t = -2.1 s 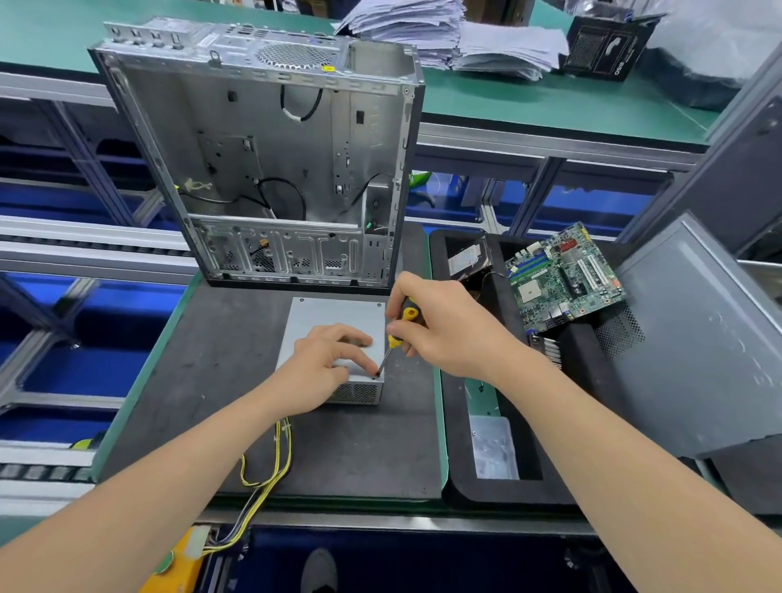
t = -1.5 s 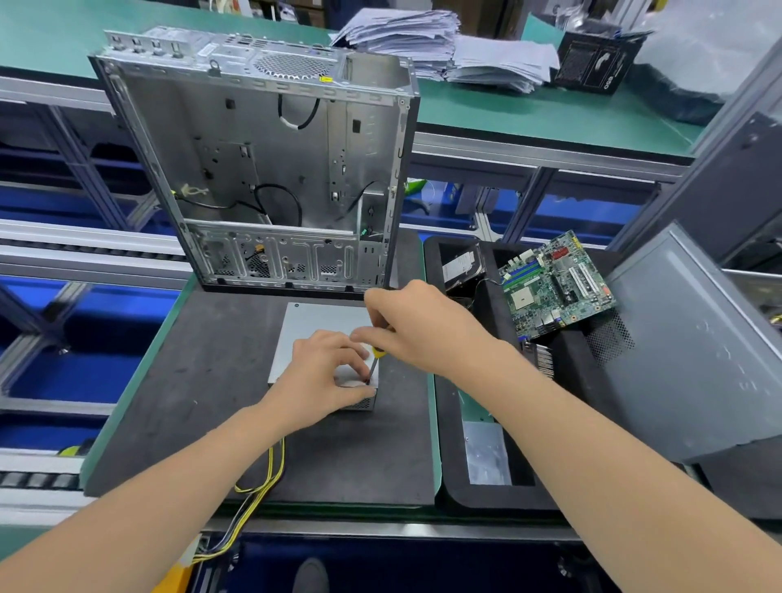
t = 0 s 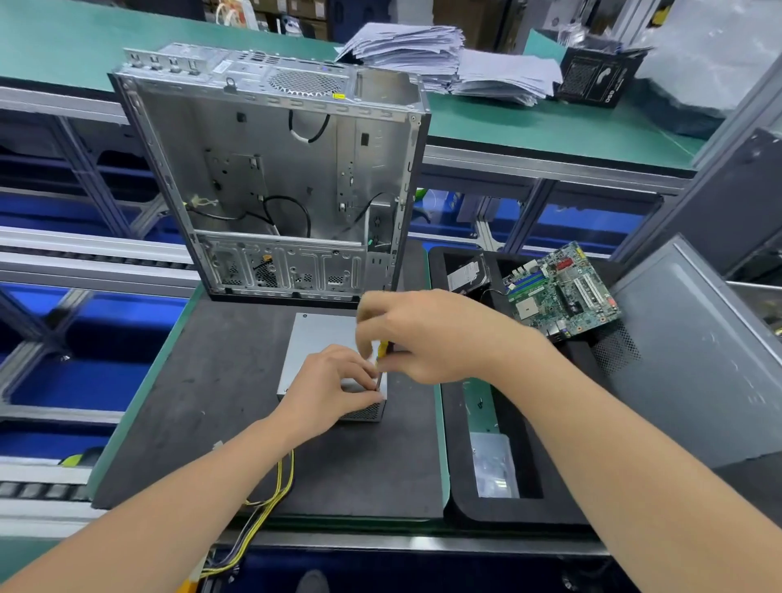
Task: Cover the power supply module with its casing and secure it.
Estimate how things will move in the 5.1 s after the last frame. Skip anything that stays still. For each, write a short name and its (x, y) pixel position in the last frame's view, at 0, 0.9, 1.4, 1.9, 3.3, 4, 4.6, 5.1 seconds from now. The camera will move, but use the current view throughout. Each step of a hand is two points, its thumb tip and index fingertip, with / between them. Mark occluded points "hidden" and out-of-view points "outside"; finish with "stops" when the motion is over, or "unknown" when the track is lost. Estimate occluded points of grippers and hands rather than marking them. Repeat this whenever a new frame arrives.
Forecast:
yellow and black screwdriver: (382, 352) (384, 359) (380, 358) (384, 353) (387, 345) (380, 353) (379, 350) (357, 300)
left hand: (380, 396)/(373, 393) (381, 398)/(374, 393) (380, 396)/(375, 390) (381, 397)/(375, 392) (380, 396)/(376, 392) (381, 395)/(378, 391) (369, 400)/(379, 382) (314, 430)/(282, 445)
right hand: (379, 356)/(379, 354) (354, 332)/(397, 326) (359, 346)/(393, 340) (379, 343)/(386, 341) (369, 347)/(383, 336) (367, 354)/(356, 337) (370, 343)/(367, 331) (347, 307)/(349, 295)

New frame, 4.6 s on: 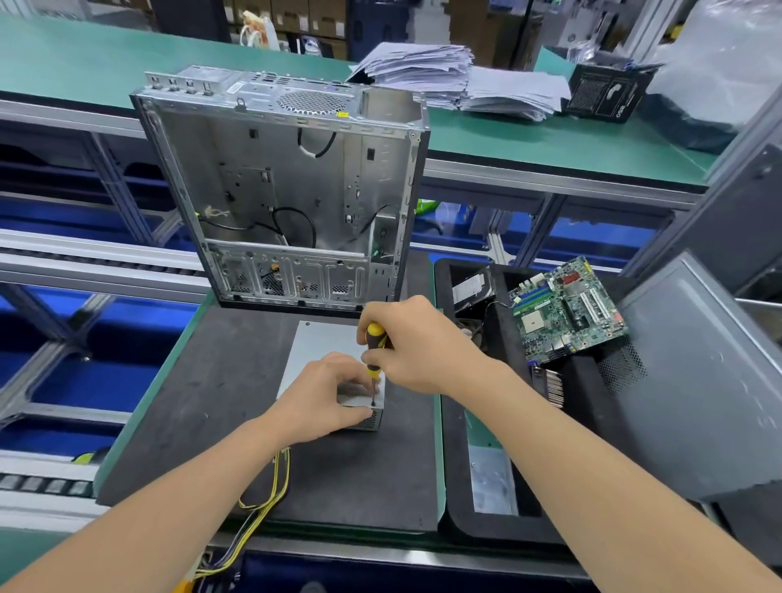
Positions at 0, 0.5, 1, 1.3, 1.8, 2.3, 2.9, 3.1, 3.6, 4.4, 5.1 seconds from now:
yellow and black screwdriver: (374, 359) (353, 315) (379, 328) (403, 328) (345, 344) (348, 357) (92, 497) outside outside outside outside
gray power supply with yellow cables: (334, 370) (334, 370) (338, 374) (363, 361) (367, 373) (367, 373) (373, 365) stops
left hand: (366, 409)/(375, 391) (310, 436)/(280, 451) (271, 417)/(256, 428) (279, 346)/(275, 353) (300, 317)/(306, 321) (303, 350)/(300, 334) (233, 424)/(230, 413) (113, 515)/(107, 507) outside outside (139, 588)/outside
right hand: (365, 352)/(362, 341) (348, 317)/(350, 305) (352, 344)/(373, 325) (381, 343)/(413, 343) (372, 368)/(411, 385) (383, 370)/(412, 380) (242, 405)/(252, 397) (124, 526)/(144, 504) outside outside (147, 581)/(170, 582)

